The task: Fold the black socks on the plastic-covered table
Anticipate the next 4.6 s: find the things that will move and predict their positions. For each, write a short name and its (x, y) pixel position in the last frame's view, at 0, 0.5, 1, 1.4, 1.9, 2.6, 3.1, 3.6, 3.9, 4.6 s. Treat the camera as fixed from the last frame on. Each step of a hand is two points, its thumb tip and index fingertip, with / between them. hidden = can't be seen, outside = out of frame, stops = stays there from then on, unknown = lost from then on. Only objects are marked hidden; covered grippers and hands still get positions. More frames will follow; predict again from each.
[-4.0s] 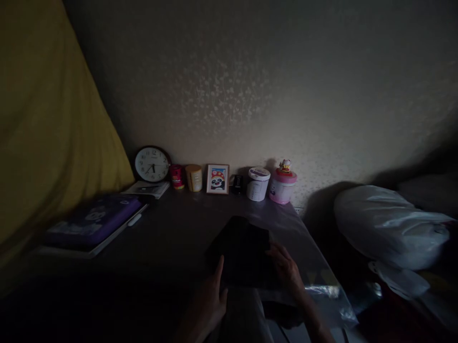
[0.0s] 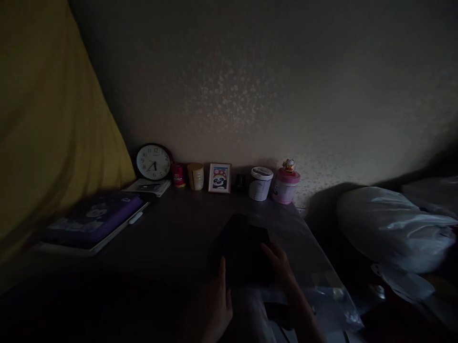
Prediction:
black fabric bundle (folding umbrella): (240, 251) (235, 251) (232, 249) stops
right hand: (262, 244)/(261, 242) (242, 231)/(243, 224) (226, 231)/(233, 221) (221, 235)/(224, 221) (221, 243)/(216, 241) (226, 232)/(221, 232) (262, 233)/(258, 232) (254, 236)/(254, 234) (251, 235)/(250, 234) (224, 228)/(228, 219)

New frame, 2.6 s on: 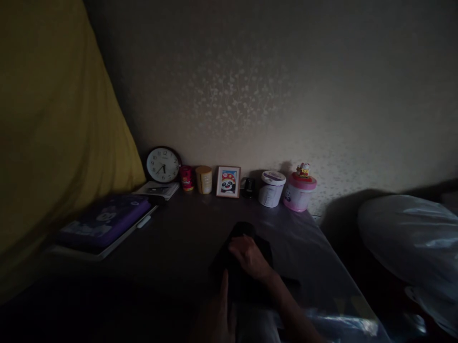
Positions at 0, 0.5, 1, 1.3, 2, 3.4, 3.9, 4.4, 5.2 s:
left hand: (228, 308)/(225, 271) (229, 301)/(225, 265) (230, 300)/(225, 264) (229, 301)/(225, 265) (228, 306)/(226, 272) (228, 303)/(228, 266) (228, 300)/(226, 265) (229, 292)/(224, 259) (229, 303)/(222, 267)
right hand: (235, 242)/(230, 242) (274, 244)/(269, 242) (266, 248)/(265, 245) (262, 247)/(261, 245) (233, 237)/(237, 227) (241, 239)/(235, 238) (274, 248)/(269, 250) (269, 244)/(267, 243) (252, 226)/(253, 222)

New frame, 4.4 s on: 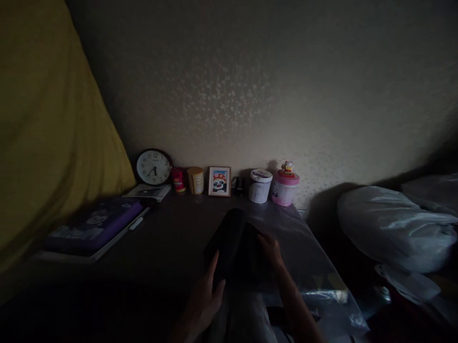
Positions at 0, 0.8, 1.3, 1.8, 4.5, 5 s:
left hand: (221, 278)/(216, 251) (222, 289)/(215, 259) (220, 289)/(215, 259) (220, 288)/(214, 264) (223, 281)/(217, 255) (223, 282)/(218, 255)
right hand: (258, 235)/(256, 234) (242, 220)/(243, 216) (239, 219)/(240, 217) (231, 250)/(227, 245) (266, 246)/(264, 252) (256, 239)/(256, 236)

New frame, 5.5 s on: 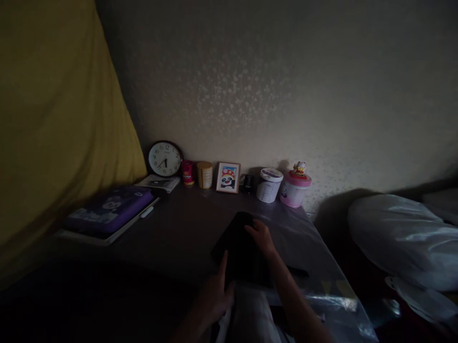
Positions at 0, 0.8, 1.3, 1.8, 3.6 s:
right hand: (246, 225)/(247, 221) (233, 241)/(226, 234) (243, 233)/(237, 230) (244, 228)/(238, 224) (273, 248)/(269, 246)

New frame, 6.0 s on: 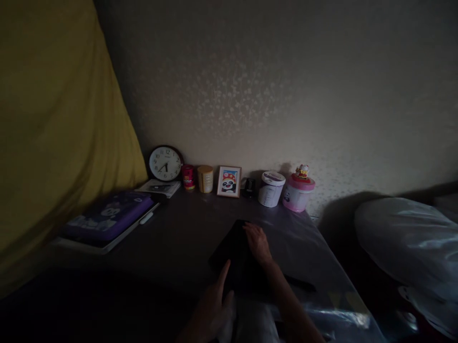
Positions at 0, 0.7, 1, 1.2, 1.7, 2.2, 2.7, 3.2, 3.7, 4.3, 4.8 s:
left hand: (229, 292)/(228, 262) (229, 290)/(227, 260) (229, 290)/(226, 260) (229, 289)/(227, 260) (230, 284)/(225, 257) (229, 287)/(224, 260) (229, 287)/(223, 262) (226, 287)/(223, 261) (227, 285)/(223, 260) (224, 277)/(216, 257) (223, 281)/(214, 256)
right hand: (248, 233)/(243, 229) (264, 243)/(260, 242) (260, 244)/(258, 246) (260, 244)/(258, 248) (263, 238)/(259, 241) (246, 232)/(244, 230) (235, 252)/(229, 246) (234, 259)/(227, 255) (257, 234)/(251, 227) (259, 238)/(255, 246) (257, 248)/(252, 241)

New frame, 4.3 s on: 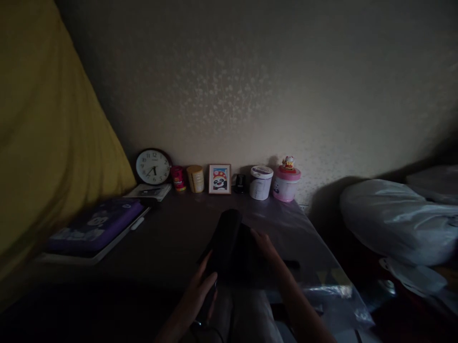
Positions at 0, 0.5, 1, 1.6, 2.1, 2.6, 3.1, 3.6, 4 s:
left hand: (218, 269)/(210, 252) (217, 272)/(209, 251) (219, 278)/(209, 254) (220, 280)/(211, 254) (219, 287)/(212, 255) unknown
right hand: (251, 229)/(249, 237) (250, 239)/(245, 233) (259, 248)/(253, 245) (245, 236)/(245, 239) (233, 229)/(235, 224) (223, 253)/(220, 238) (222, 250)/(214, 243) (251, 229)/(246, 226) (250, 237)/(245, 238)

